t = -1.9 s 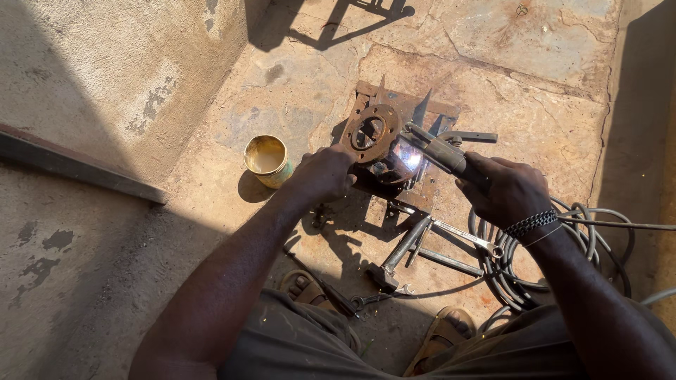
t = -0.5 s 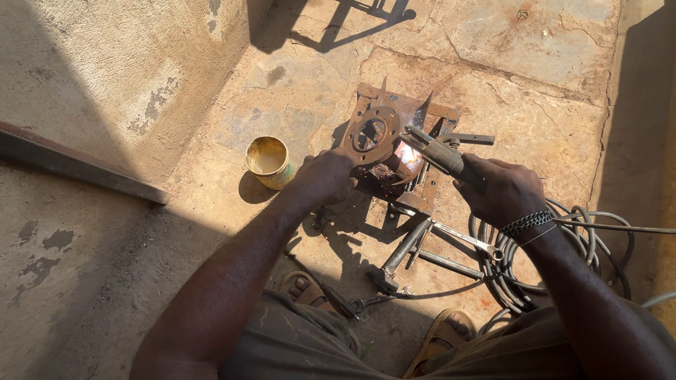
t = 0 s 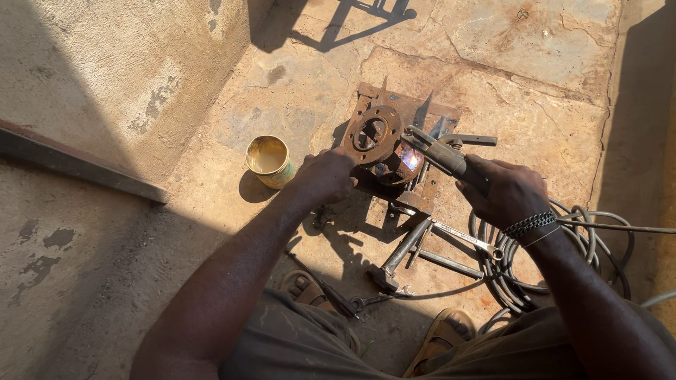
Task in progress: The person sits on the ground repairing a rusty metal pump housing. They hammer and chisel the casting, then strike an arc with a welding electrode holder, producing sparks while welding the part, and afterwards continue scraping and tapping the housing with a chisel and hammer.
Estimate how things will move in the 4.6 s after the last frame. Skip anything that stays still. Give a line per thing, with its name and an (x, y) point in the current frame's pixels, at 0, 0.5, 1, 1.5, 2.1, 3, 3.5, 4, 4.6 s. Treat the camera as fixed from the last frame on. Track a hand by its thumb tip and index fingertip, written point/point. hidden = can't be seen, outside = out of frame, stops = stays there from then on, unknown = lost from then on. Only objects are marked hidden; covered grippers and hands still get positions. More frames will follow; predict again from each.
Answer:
welding electrode holder: (443, 156) (443, 155) (440, 153) (440, 156) (528, 126) (486, 135) (461, 159) stops
flat steel chisel with teal band: (451, 265) (451, 265) (451, 265) (451, 265) (451, 265) (451, 265) (432, 255) (491, 244) (494, 121)
left hand: (355, 186)/(346, 175) (355, 186)/(345, 176) (354, 185)/(346, 175) (355, 186)/(347, 176) (345, 202)/(345, 183) (338, 249)/(342, 198) (364, 236)/(369, 184) (364, 191)/(363, 151) (363, 185)/(370, 136)
right hand: (458, 186)/(466, 157) (458, 184)/(466, 154) (456, 184)/(464, 155) (455, 186)/(462, 157) (523, 162)/(549, 137) (458, 174)/(457, 173) (441, 262)/(441, 252) (508, 247)/(508, 241) (494, 148)/(489, 126)

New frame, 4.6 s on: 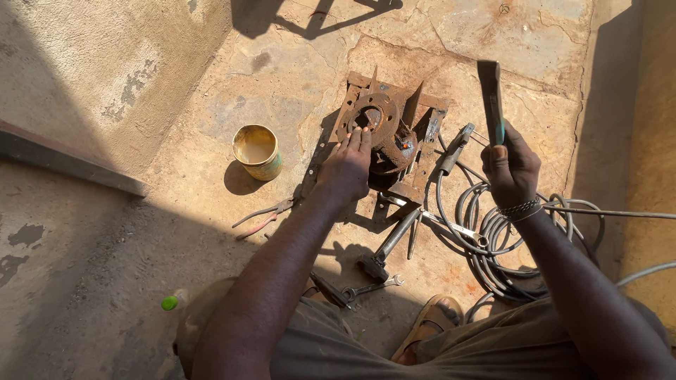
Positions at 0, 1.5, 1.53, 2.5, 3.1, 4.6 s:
flat steel chisel with teal band: (493, 114) (431, 154) (432, 152) (445, 134) (462, 131) (456, 133)
left hand: (356, 177)/(364, 127) (349, 180)/(365, 128) (351, 182)/(365, 129) (370, 154)/(369, 130) (369, 154)/(369, 129) (362, 144)/(371, 127)
right hand: (487, 141)/(483, 119) (451, 178)/(440, 164) (450, 175)/(438, 158) (461, 172)/(453, 150) (464, 166)/(458, 144) (473, 174)/(468, 156)

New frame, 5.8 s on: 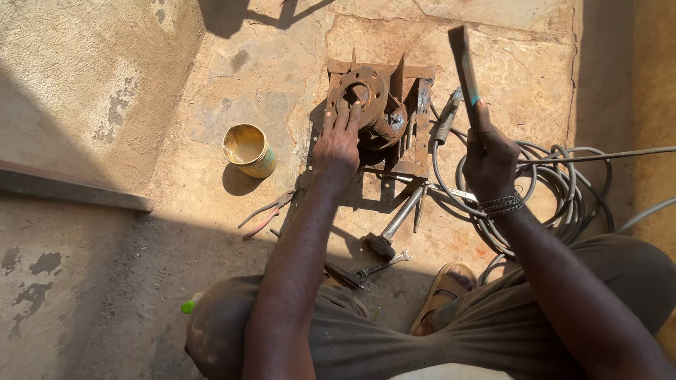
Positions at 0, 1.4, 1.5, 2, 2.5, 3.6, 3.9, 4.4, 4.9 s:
flat steel chisel with teal band: (469, 84) (448, 84) (484, 58) (426, 131) (427, 117) (424, 129) (477, 83) (425, 131) (425, 119)
left hand: (350, 134)/(355, 100) (338, 144)/(357, 94) (335, 148)/(355, 100) (338, 144)/(355, 97) (338, 148)/(356, 95) (352, 154)/(354, 99) (353, 157)/(355, 99) (358, 157)/(356, 96) (359, 157)/(358, 95)
right hand: (472, 130)/(467, 106) (470, 131)/(467, 106) (478, 119)/(483, 90) (461, 135)/(459, 110) (456, 146)/(452, 131) (448, 144)/(440, 126) (468, 128)/(473, 100) (449, 147)/(445, 123) (453, 147)/(447, 133)

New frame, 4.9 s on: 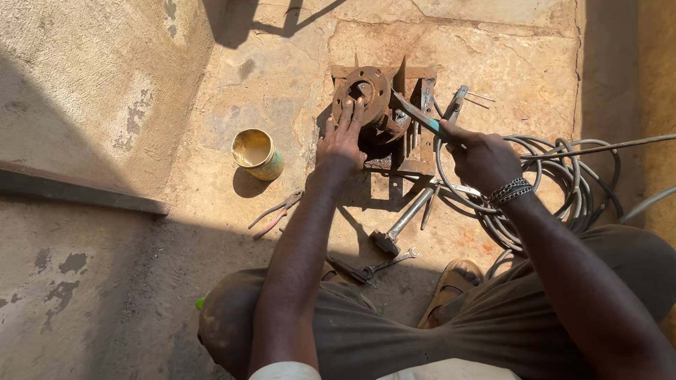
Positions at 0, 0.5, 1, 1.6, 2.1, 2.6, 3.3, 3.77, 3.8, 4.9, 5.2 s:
flat steel chisel with teal band: (425, 118) (470, 102) (469, 110) (481, 105) (490, 109) (479, 105) (490, 100) (504, 90) (504, 88) (521, 86) (507, 91)
plastic bottle with green cap: (201, 303) (201, 303) (201, 303) (201, 303) (201, 303) (201, 303) (209, 276) (219, 138) (222, 129) (414, 169) (412, 167)
left hand: (363, 157)/(358, 98) (264, 174)/(249, 125) (405, 189)/(385, 174) (340, 243)/(315, 228) (287, 244)/(254, 242) (201, 272)/(149, 283) (219, 286)/(190, 277) (161, 157)/(128, 125) (175, 149)/(150, 115) (409, 153)/(416, 159) (409, 151)/(415, 158)
right hand: (453, 144)/(446, 131) (474, 138)/(467, 129) (468, 135)/(458, 123) (484, 131)/(476, 128) (491, 128)/(487, 128) (481, 123)/(473, 120) (491, 120)/(486, 118) (502, 112)/(496, 111) (504, 110)/(497, 109) (517, 102)/(511, 102) (504, 107)/(497, 108)

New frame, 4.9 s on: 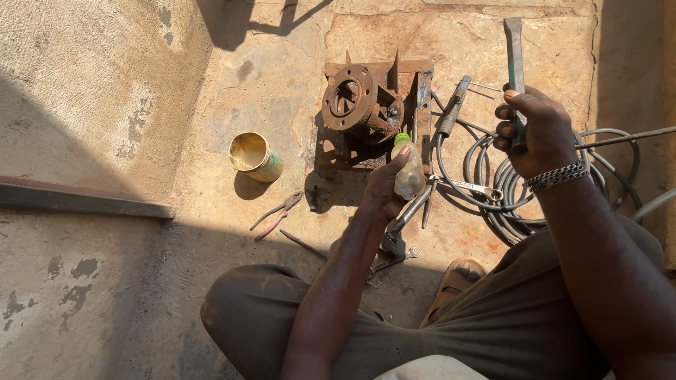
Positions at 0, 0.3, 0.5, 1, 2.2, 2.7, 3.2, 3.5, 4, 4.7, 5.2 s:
flat steel chisel with teal band: (515, 77) (501, 82) (499, 68) (482, 75) (479, 77) (470, 70) (428, 117) (419, 93) (422, 107) (422, 118) (421, 98)
plastic bottle with green cap: (407, 169) (405, 167) (387, 173) (287, 199) (301, 181) stops
left hand: (403, 151)/(413, 156) (403, 149)/(411, 156) (397, 174)/(387, 165) (303, 187)/(278, 182) (311, 150)/(324, 112) (350, 122)/(366, 92) (351, 119)/(369, 91) (351, 124)/(370, 93) (350, 126)/(371, 100) (343, 122)/(366, 94) (343, 130)/(367, 98)
right hand: (511, 95)/(505, 94) (498, 100)/(492, 101) (496, 99)/(488, 91) (479, 103)/(473, 95) (466, 131)/(472, 108) (461, 114)/(460, 83) (462, 142)/(445, 120) (455, 121)/(451, 95) (456, 140)/(446, 120) (454, 147)/(441, 116) (446, 134)/(442, 119)

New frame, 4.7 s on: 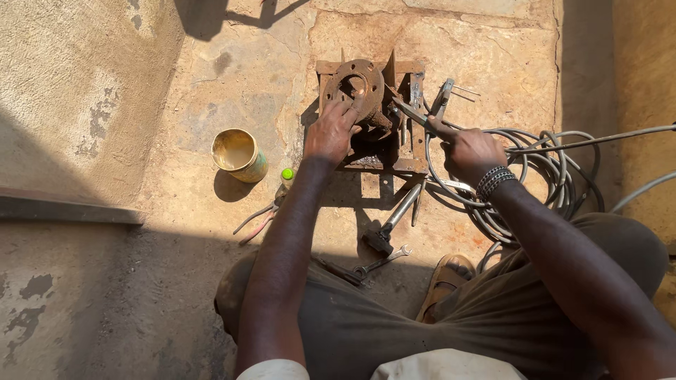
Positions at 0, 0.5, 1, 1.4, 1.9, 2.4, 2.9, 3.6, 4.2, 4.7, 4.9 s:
flat steel chisel with teal band: (419, 117) (421, 97) (439, 89) (457, 81) (422, 115) (433, 75) (455, 78) (441, 91) (443, 65) (427, 87) (449, 64)
right hand: (451, 146)/(438, 115) (444, 133)/(441, 119) (452, 132)/(454, 103) (462, 128)/(457, 99) (451, 140)/(435, 112) (448, 123)/(448, 88) (463, 123)/(458, 93) (449, 133)/(441, 106) (456, 120)/(455, 87) (463, 118)/(463, 83) (465, 112)/(459, 86)

